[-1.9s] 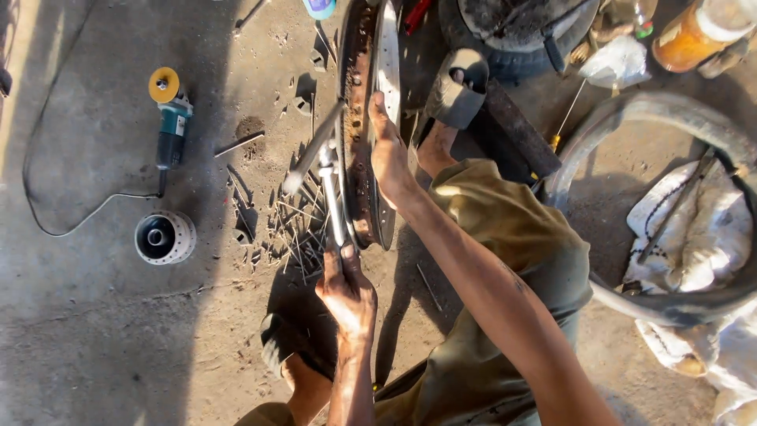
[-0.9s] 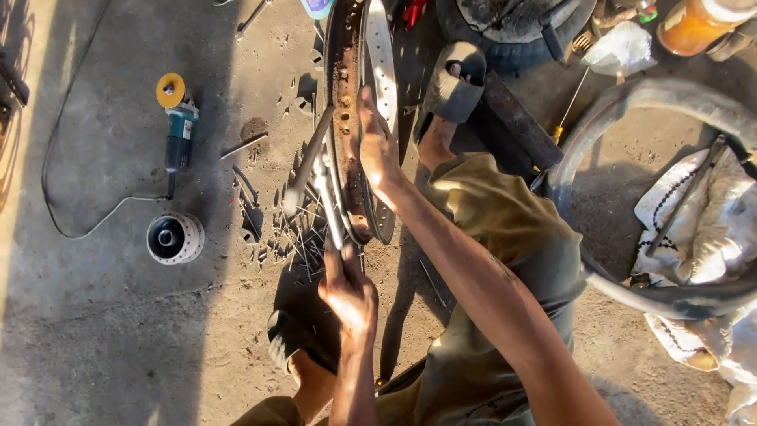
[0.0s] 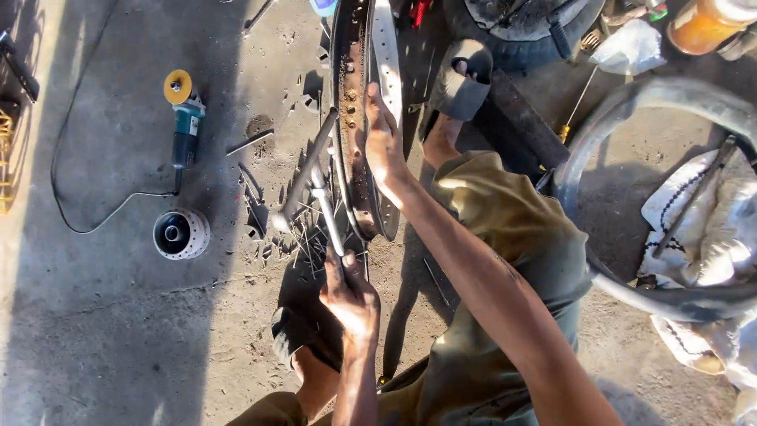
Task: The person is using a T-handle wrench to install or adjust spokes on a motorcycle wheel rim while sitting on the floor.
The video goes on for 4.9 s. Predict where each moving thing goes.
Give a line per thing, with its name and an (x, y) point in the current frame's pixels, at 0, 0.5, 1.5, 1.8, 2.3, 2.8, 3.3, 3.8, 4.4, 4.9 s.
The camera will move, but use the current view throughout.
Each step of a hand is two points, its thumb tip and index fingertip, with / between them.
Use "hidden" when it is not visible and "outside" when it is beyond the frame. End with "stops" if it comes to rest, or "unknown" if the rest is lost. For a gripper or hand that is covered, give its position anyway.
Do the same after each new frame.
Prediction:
metal T-handle wrench: (324, 204) (323, 202) (334, 155) (325, 153) (317, 170) (303, 163) (312, 160) (322, 141) (317, 138) (308, 154)
left hand: (352, 255)/(350, 244) (353, 250)/(356, 242) (350, 230)/(344, 216) (346, 229)/(346, 219) (347, 234)/(350, 228) (339, 220)/(336, 206) (343, 220)/(337, 204) (338, 210)/(338, 209) (336, 212)/(339, 206) (333, 220)/(335, 213)
right hand: (373, 127)/(372, 88) (393, 135)/(374, 89) (375, 139)/(374, 99) (373, 135)/(375, 94) (364, 135)/(370, 96) (370, 131)/(365, 98) (383, 149)/(369, 104) (377, 150)/(376, 113) (381, 136)/(369, 101) (381, 140)/(370, 107)

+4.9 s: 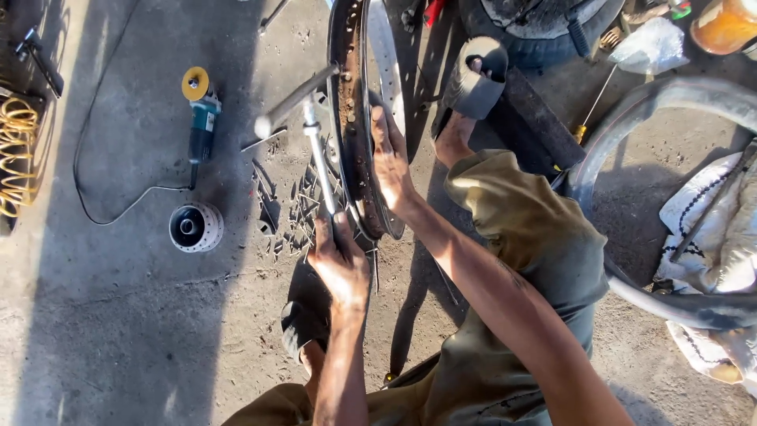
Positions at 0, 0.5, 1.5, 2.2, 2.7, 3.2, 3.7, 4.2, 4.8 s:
metal T-handle wrench: (317, 151) (317, 176) (336, 181) (337, 202) (338, 203) (344, 224) (349, 220) (343, 169) (343, 186)
left hand: (342, 216)/(344, 210) (346, 235)/(347, 226) (352, 246)/(347, 230) (354, 264)/(349, 250) (357, 263)/(355, 251) (362, 275)/(361, 272) (362, 269)/(362, 260) (359, 234)/(366, 232) (358, 241)/(365, 235)
right hand: (390, 137)/(379, 104) (392, 136)/(382, 115) (391, 157)/(378, 128) (389, 136)/(375, 125) (399, 144)/(393, 124) (383, 139)/(389, 113) (378, 122)/(368, 107) (410, 168)/(405, 145) (399, 163)/(398, 143)

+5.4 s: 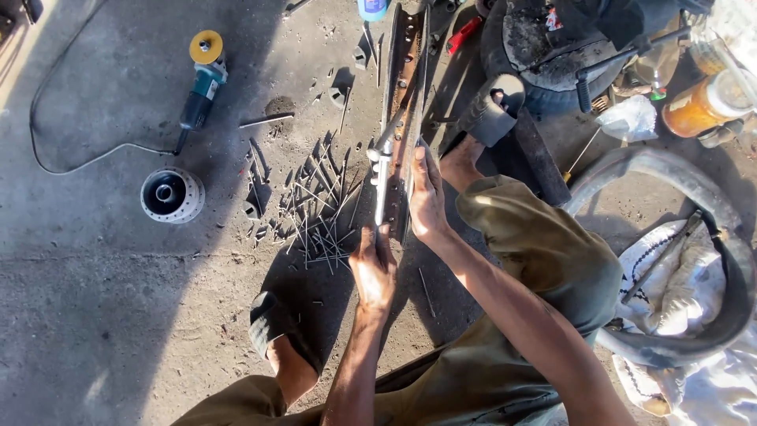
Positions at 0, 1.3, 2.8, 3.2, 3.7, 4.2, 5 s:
metal T-handle wrench: (382, 175) (367, 176) (363, 137) (377, 117) (383, 101) (389, 100) (376, 97)
rusty motorcycle wheel rim: (406, 118) (398, 123) (409, 121) (411, 127) (411, 132) (415, 136) (407, 130)
left hand: (385, 239)/(387, 236) (376, 236)/(376, 228) (377, 204)/(380, 212) (381, 189)/(379, 182) (383, 175)/(383, 179) (387, 174)/(384, 172) (381, 172)/(381, 173)
right hand: (422, 170)/(420, 149) (408, 167)/(403, 146) (411, 169)/(400, 151) (408, 176)/(393, 155) (410, 183)/(391, 161) (401, 186)/(382, 171) (397, 191)/(382, 175)

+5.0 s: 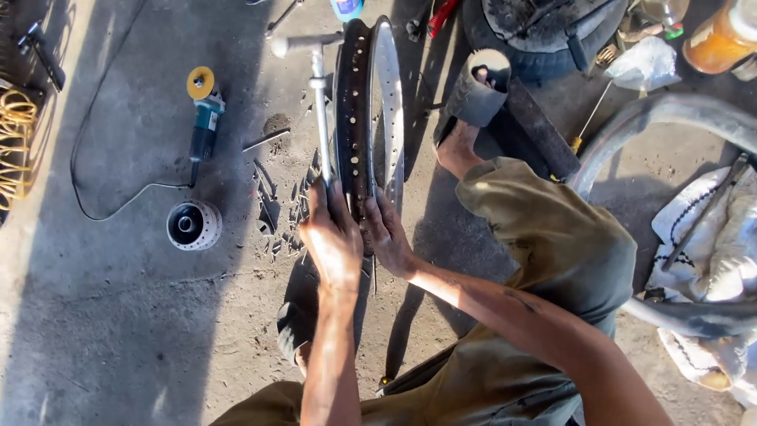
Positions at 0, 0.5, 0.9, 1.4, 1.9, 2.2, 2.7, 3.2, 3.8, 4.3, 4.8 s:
metal T-handle wrench: (321, 110) (321, 128) (319, 158) (318, 157) (262, 234) (257, 245) (321, 240) (337, 221) (328, 198) (331, 196) (327, 173)
rusty motorcycle wheel rim: (368, 134) (368, 136) (366, 134) (369, 132) (366, 139) (363, 127) (367, 110) (364, 107) stops
left hand: (338, 183)/(343, 183) (338, 202)/(345, 203) (338, 227)/(339, 217) (341, 224)/(347, 220) (306, 279)/(314, 270) (300, 295)/(310, 282) (346, 288)/(354, 289) (358, 270)/(353, 251) (352, 250)/(353, 238) (353, 248)/(354, 237) (350, 235)/(345, 221)
right hand: (364, 197)/(354, 182) (364, 200)/(352, 181) (367, 201)/(358, 182) (381, 203)/(370, 180) (385, 54)/(382, 59) (379, 79)/(387, 111) (385, 129)/(384, 112) (393, 170)/(381, 130) (379, 134)/(366, 120) (375, 134)/(368, 126) (379, 152)/(368, 142)

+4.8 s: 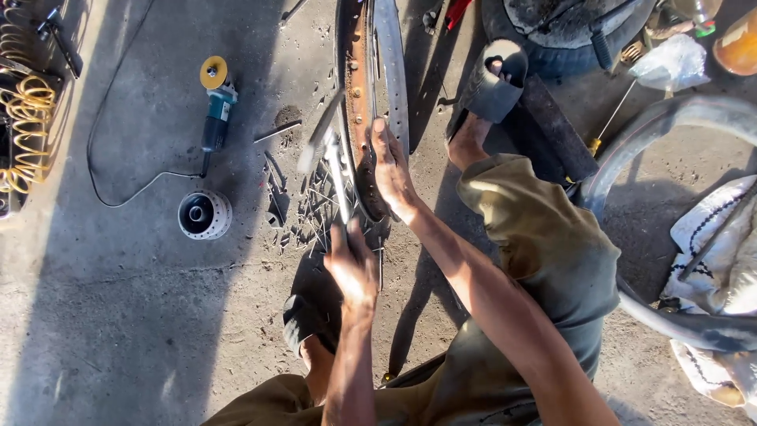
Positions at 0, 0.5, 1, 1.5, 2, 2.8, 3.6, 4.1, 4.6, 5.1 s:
metal T-handle wrench: (335, 169) (340, 129) (340, 116) (339, 115) (329, 97) (318, 102) (326, 91) (322, 108) (322, 105) (325, 133)
left hand: (356, 232)/(352, 218) (353, 203)/(356, 199) (350, 189)/(350, 181) (352, 186)/(352, 182) (341, 167)/(348, 172) (342, 174)/(344, 167) (339, 163)/(342, 158) (336, 180)/(335, 168) (332, 183)/(336, 174) (340, 205)/(341, 197)
right hand: (388, 148)/(378, 137) (379, 135)/(375, 130) (365, 122)/(366, 116) (376, 128)/(361, 111) (381, 136)/(362, 118) (378, 136)/(357, 118) (373, 141)/(346, 123) (378, 153)/(358, 124) (370, 141)/(341, 124) (391, 158)/(374, 145)

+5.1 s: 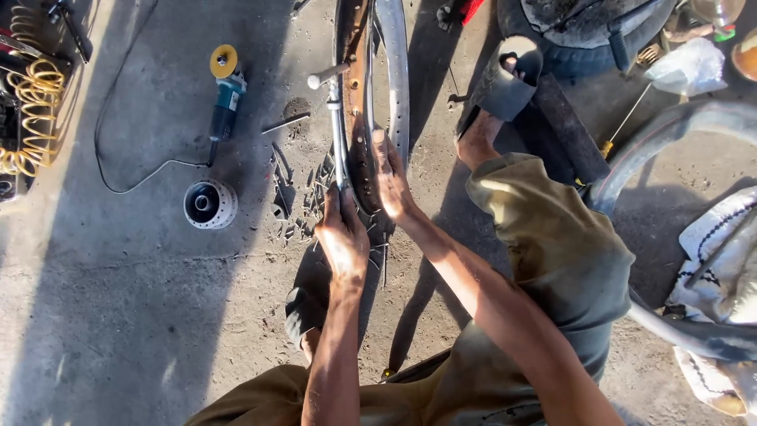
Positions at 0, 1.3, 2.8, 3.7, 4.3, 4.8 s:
metal T-handle wrench: (337, 125) (300, 279) (355, 263) (356, 273) (354, 273) (343, 279)
rusty motorcycle wheel rim: (370, 95) (345, 117) (394, 102) (398, 104) (399, 119) (388, 147)
left hand: (350, 200)/(351, 192) (329, 304)/(345, 317) (374, 299)/(387, 302) (375, 315)/(387, 313) (374, 313)/(384, 308) (364, 311)/(378, 301)
right hand: (402, 153)/(386, 140) (336, 104)/(332, 112) (416, 147)/(411, 129) (422, 181)/(408, 147) (429, 173)/(428, 152) (412, 99)/(386, 92)

